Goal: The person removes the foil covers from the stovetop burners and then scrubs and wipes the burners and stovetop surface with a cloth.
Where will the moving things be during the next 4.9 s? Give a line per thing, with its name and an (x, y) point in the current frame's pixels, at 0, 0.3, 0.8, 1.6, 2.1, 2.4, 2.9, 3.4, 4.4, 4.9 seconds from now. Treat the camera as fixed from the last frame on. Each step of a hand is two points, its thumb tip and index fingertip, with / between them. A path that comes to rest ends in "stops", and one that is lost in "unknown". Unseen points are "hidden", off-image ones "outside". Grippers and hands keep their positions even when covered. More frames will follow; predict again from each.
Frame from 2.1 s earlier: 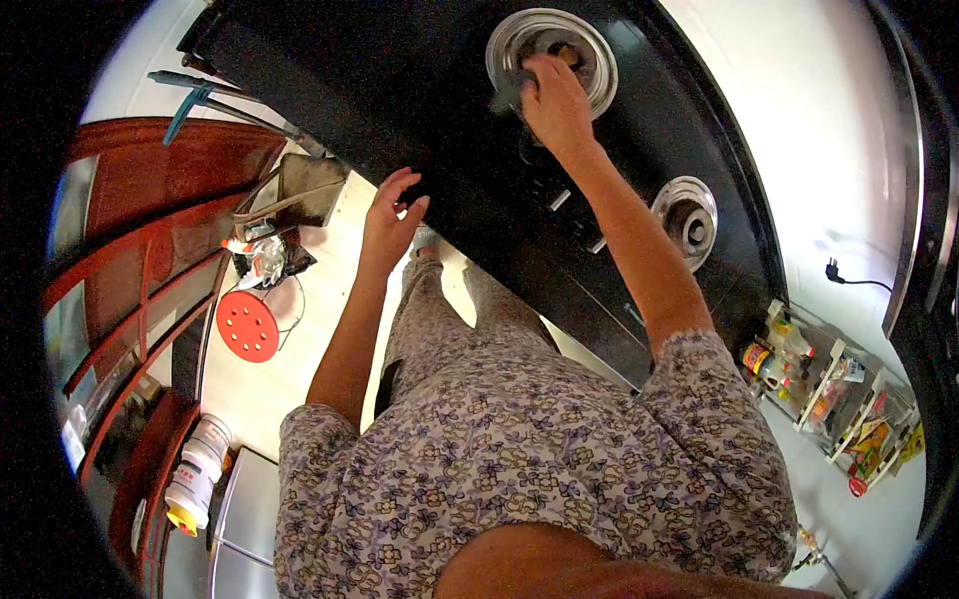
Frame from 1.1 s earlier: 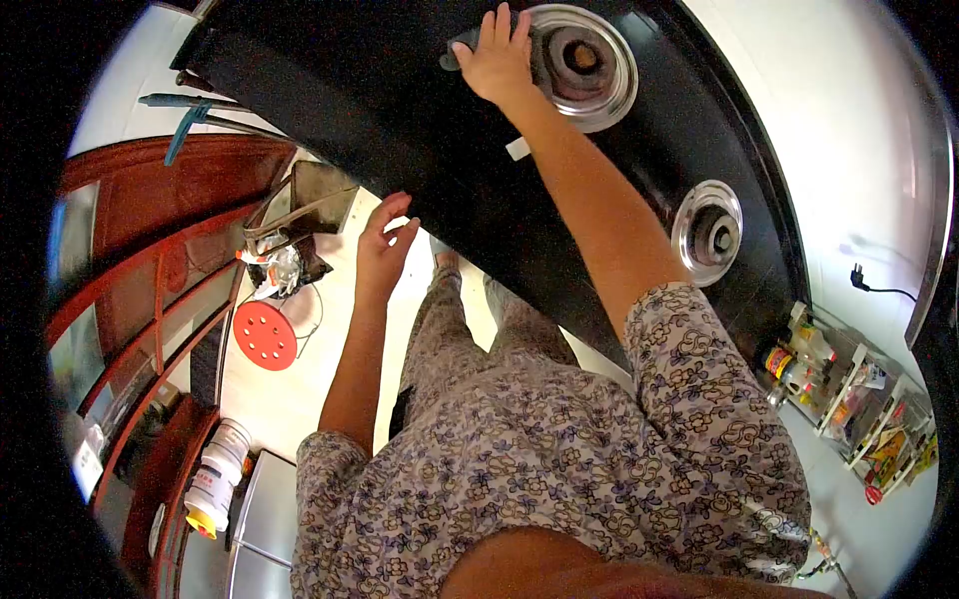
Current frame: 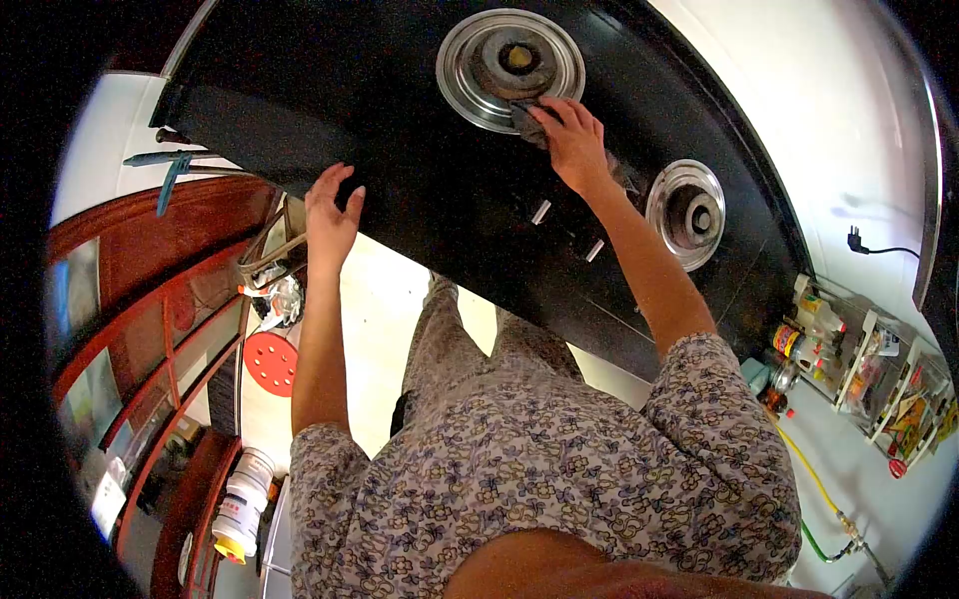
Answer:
dark gray cleaning cloth: (533, 124) (556, 106) (520, 20) (576, 53) (463, 119) (451, 91) (474, 28) (445, 147) (497, 20) (580, 130)
left hand: (357, 191)/(349, 171) (360, 208)/(347, 175) (360, 216)/(345, 185) (350, 220)/(334, 193) (355, 236)/(340, 208) (334, 246)/(319, 218) (316, 263)/(300, 241) (352, 225)/(341, 198) (384, 201)/(379, 160) (389, 199)/(388, 150)
right hand: (554, 136)/(532, 111) (570, 117)/(554, 96) (545, 18)/(515, 11) (593, 66)/(571, 42) (470, 139)/(473, 115) (452, 84)/(459, 63) (523, 11)/(540, 11) (471, 136)/(469, 116) (525, 14)/(502, 18) (601, 135)/(570, 121)

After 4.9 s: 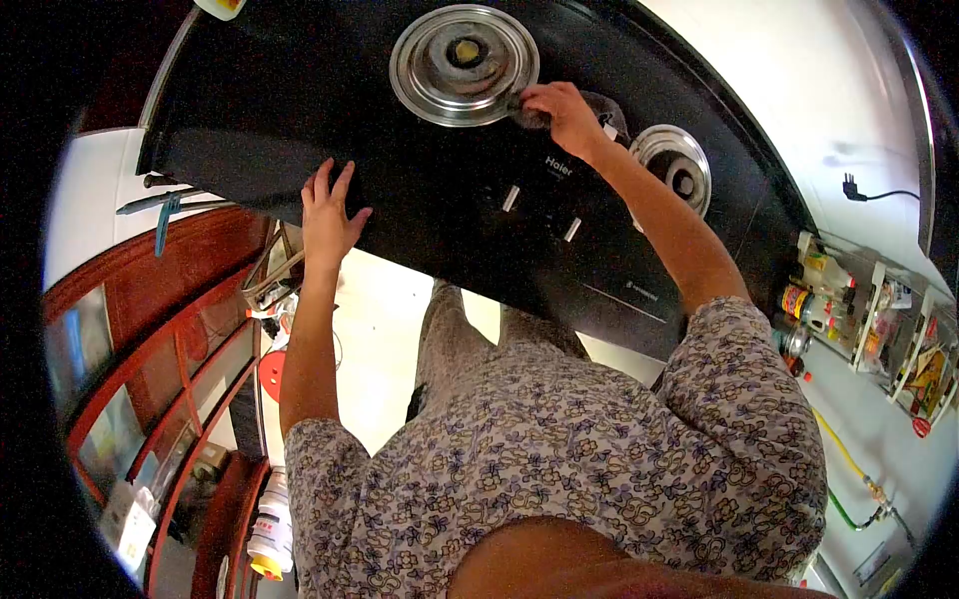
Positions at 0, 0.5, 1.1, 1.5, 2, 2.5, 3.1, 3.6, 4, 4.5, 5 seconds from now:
dark gray cleaning cloth: (539, 111) (556, 130) (540, 19) (660, 98) (601, 122) (655, 123) (623, 163) (700, 168) (656, 229) (694, 151) (611, 173)
left hand: (362, 208)/(352, 162) (380, 205)/(364, 144) (389, 192)/(378, 124) (395, 187)/(383, 120) (397, 185)/(385, 117) (397, 180)/(388, 110) (400, 175)/(386, 104) (401, 173)/(384, 104) (401, 170)/(385, 104) (402, 172)/(386, 104) (404, 163)/(383, 93)
right hand: (562, 112)/(527, 103) (560, 147)/(537, 136) (553, 33)/(536, 22) (677, 102)/(664, 83) (615, 150)/(606, 131) (674, 137)/(683, 126) (642, 155)/(633, 125) (702, 192)/(711, 183) (649, 227)/(669, 232) (705, 170)/(712, 151) (630, 176)/(618, 155)

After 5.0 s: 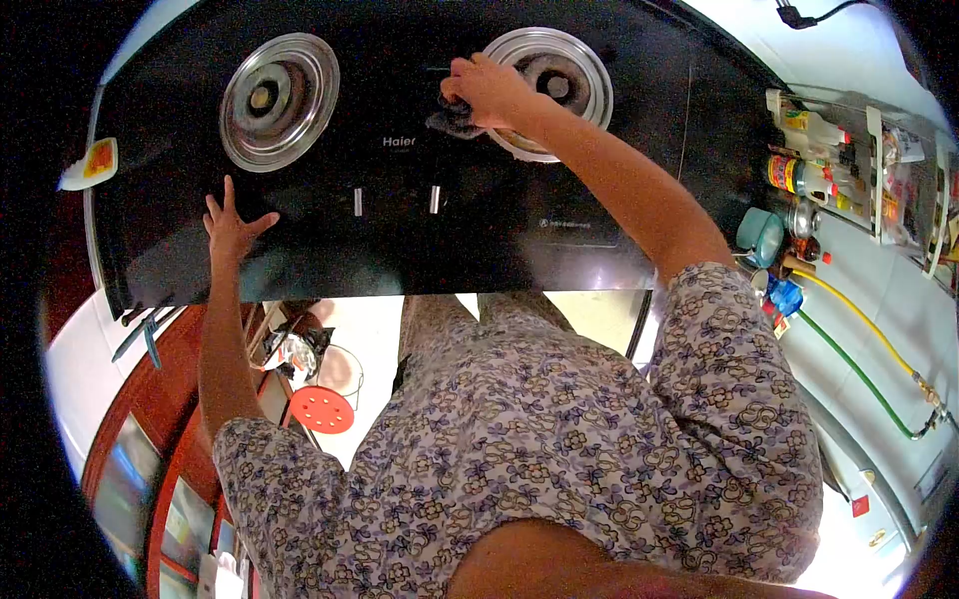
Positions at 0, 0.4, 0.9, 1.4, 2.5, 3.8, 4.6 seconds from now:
dark gray cleaning cloth: (454, 118) (495, 61) (586, 131) (480, 113) (473, 145) (549, 172) (614, 153)
right hand: (479, 110)/(452, 96) (526, 38)/(512, 27) (566, 145)/(586, 134) (488, 107)/(501, 100) (513, 144)/(507, 133) (578, 179)/(559, 157) (590, 167)/(570, 147)

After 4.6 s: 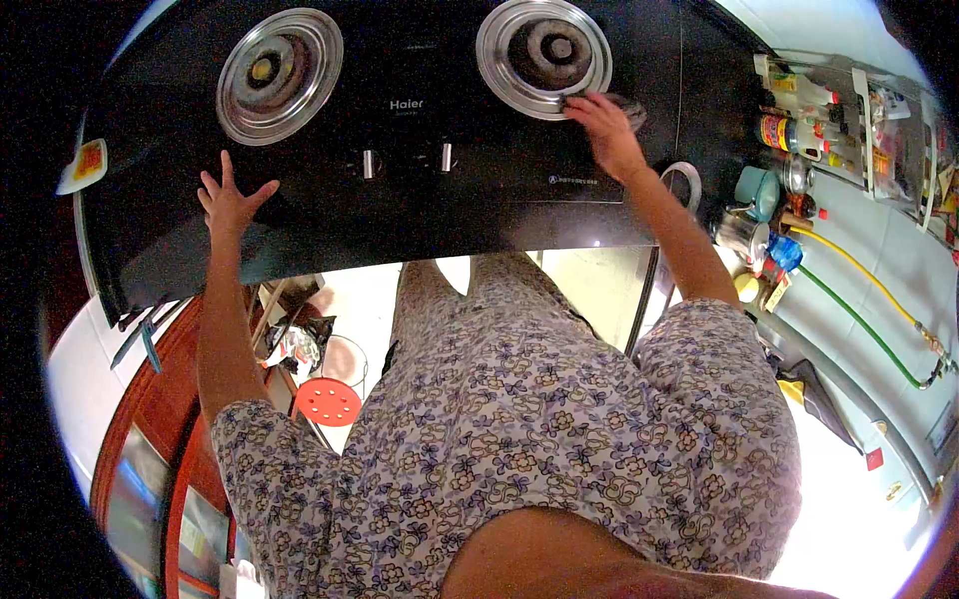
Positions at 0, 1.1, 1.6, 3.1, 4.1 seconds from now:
dark gray cleaning cloth: (614, 111) (607, 108) (586, 11) (575, 123) outside
left hand: (272, 183)/(224, 149) (249, 204)/(201, 174) (236, 218)/(185, 191) (246, 199)/(194, 173) (232, 217)/(177, 189)
right hand: (591, 126)/(570, 106) (566, 122)/(560, 96) (552, 14)/(532, 3) (587, 105)/(599, 99) outside

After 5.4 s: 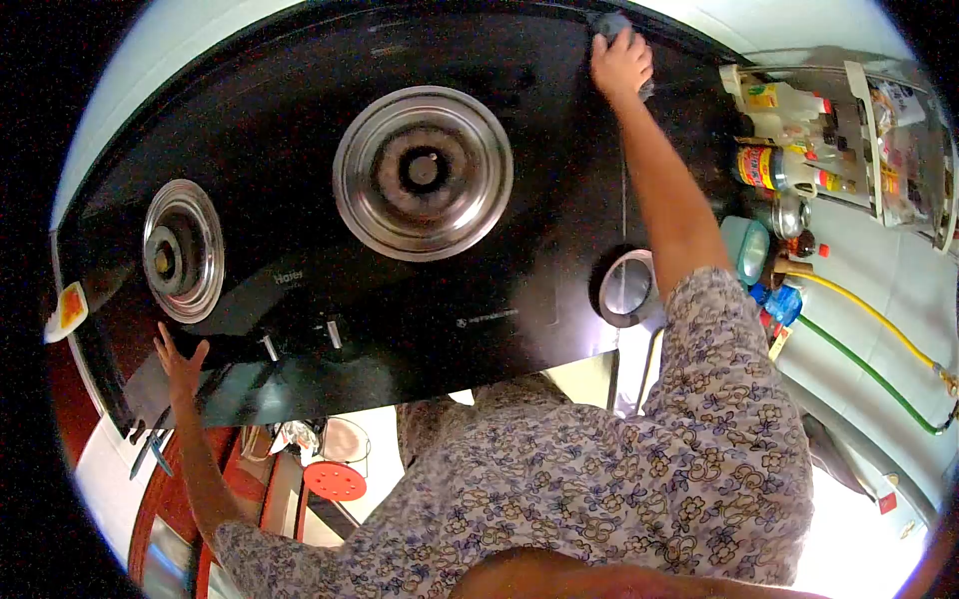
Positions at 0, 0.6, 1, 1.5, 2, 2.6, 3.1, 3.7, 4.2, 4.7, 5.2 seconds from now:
dark gray cleaning cloth: (616, 42) (558, 79) (661, 140) (591, 102) (635, 188) (668, 194) (588, 217) (577, 241) (584, 204) (567, 171) (653, 202)
dark metal burner ring: (629, 288) (629, 288) (629, 288) (629, 288) (632, 285) (624, 294) (429, 284) (399, 111) (511, 70) (486, 69) (521, 102)
left hand: (202, 341)/(160, 320) (203, 376)/(181, 364) (258, 379)/(232, 359) (348, 314)/(331, 289) (606, 288)/(603, 260) (602, 291)/(596, 281) (389, 327)/(378, 312) (339, 166)/(325, 161) (471, 67)/(455, 56) (452, 68)/(440, 63) (444, 176)/(442, 166)
right hand: (592, 38)/(624, 26) (557, 84)/(559, 54) (700, 133)/(701, 109) (592, 125)/(604, 110) (654, 162)/(667, 145) (685, 181)/(699, 167) (594, 218)/(608, 186) (585, 262)/(576, 240) (596, 227)/(593, 199) (571, 191)/(568, 163) (641, 222)/(663, 201)

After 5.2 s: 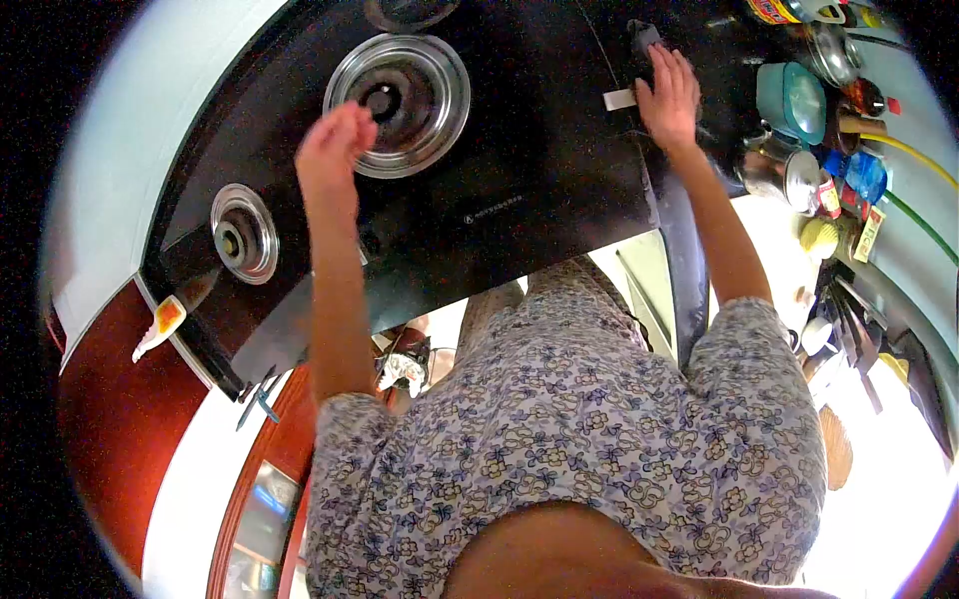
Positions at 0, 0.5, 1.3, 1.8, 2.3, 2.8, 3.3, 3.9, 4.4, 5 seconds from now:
dark gray cleaning cloth: (643, 54) (572, 151) (592, 94) (537, 78) (618, 123) (575, 185) (407, 293) (453, 185) (501, 151) (525, 88)
left hand: (348, 115)/(354, 106) (360, 301)/(364, 288) (402, 359)/(406, 349) (453, 348)/(455, 339) (483, 311)/(487, 303) (478, 303)/(488, 297) (413, 352)/(419, 346) (437, 350)/(443, 341) (426, 331)/(434, 323) (422, 348)/(428, 338)
right hand: (640, 81)/(654, 49) (606, 167)/(581, 153) (608, 109)/(612, 74) (556, 84)/(527, 69) (640, 141)/(626, 111) (582, 215)/(577, 188) (433, 299)/(407, 286) (475, 204)/(447, 199) (522, 171)/(508, 145) (533, 108)/(520, 84)

